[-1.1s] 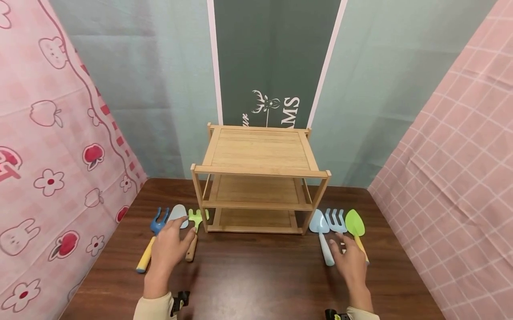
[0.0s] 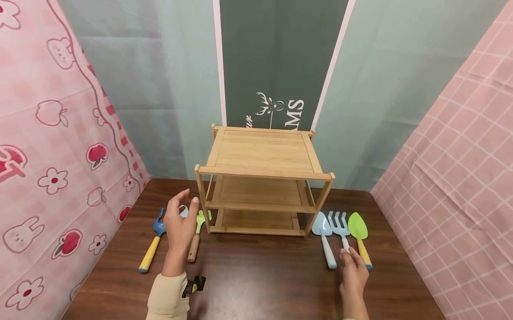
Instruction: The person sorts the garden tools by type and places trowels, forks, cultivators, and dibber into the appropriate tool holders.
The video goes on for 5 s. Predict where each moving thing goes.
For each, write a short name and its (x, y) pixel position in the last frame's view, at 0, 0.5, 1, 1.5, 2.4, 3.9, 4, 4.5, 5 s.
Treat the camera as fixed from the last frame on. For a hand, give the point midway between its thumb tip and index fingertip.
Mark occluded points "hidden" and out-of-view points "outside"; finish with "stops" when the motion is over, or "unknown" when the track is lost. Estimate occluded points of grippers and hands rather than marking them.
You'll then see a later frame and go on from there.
light blue trowel: (324, 237) (324, 237) (324, 237) (324, 237) (324, 237) (327, 239) (329, 238) (338, 228) (341, 218)
left hand: (195, 197) (196, 187) (201, 179) (202, 173) stops
right hand: (355, 251) (350, 253) (344, 251) (340, 253) (338, 256) (345, 255) (346, 255) (355, 247) (360, 238)

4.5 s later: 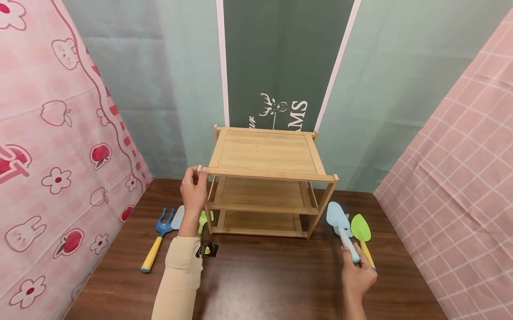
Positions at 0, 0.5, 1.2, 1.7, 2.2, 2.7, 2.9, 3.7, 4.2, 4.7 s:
light blue trowel: (341, 229) (345, 220) (349, 207) (350, 198) (356, 192) (358, 187) (357, 184) (341, 169) (334, 165) (320, 158)
right hand: (359, 249) (364, 240) (369, 228) (371, 221) (378, 212) (381, 205) (382, 202) (362, 185) (356, 179) (342, 172)

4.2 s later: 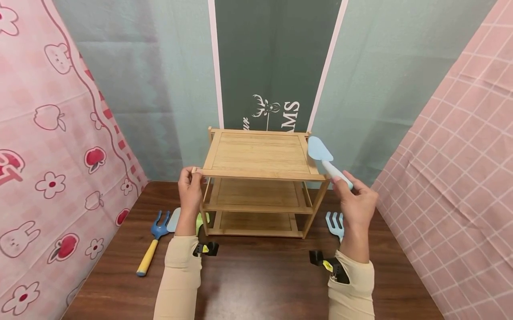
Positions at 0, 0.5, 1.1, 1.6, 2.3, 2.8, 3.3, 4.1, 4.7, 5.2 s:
light blue trowel: (326, 163) (312, 157) (305, 151) (299, 148) (295, 152) stops
right hand: (347, 175) (333, 169) (322, 160) (315, 153) (307, 157) (304, 161) (302, 164) (305, 161) (312, 172) (321, 182)

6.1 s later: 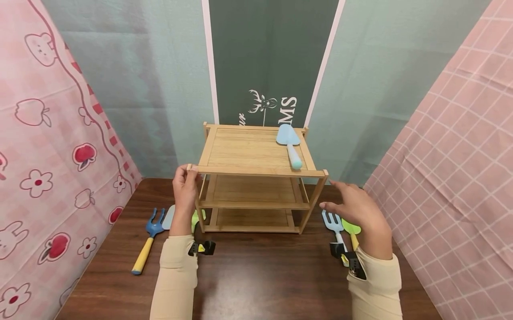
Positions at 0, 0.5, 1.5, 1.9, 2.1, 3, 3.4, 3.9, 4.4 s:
right hand: (333, 194) (337, 208) (341, 229) (344, 235) (345, 239) (348, 246) (350, 252) (349, 256) (353, 252)

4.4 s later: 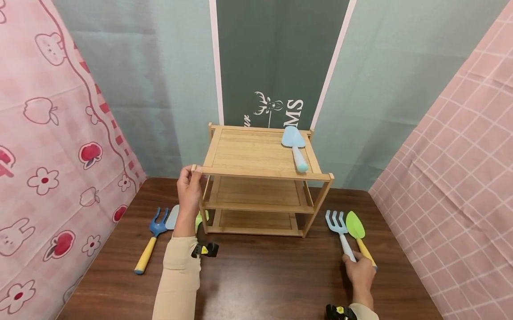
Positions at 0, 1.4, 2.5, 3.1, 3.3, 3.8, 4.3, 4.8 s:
light blue garden fork: (342, 236) (346, 239) (338, 244) (339, 247) (339, 246) (336, 246) (328, 243) (321, 242)
right hand: (357, 257) (362, 259) (356, 272) (359, 278) (360, 279) (357, 281) (350, 277) (343, 275)

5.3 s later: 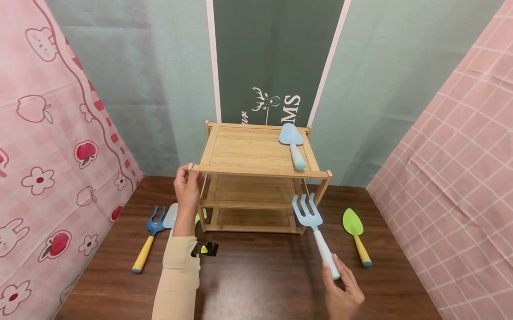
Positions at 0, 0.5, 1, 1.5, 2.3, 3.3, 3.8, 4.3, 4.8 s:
light blue garden fork: (317, 232) (312, 222) (309, 217) (303, 209) (301, 193) (296, 187) (292, 186) stops
right hand: (338, 264) (333, 254) (328, 242) (322, 230) (316, 213) (307, 198) (301, 202) stops

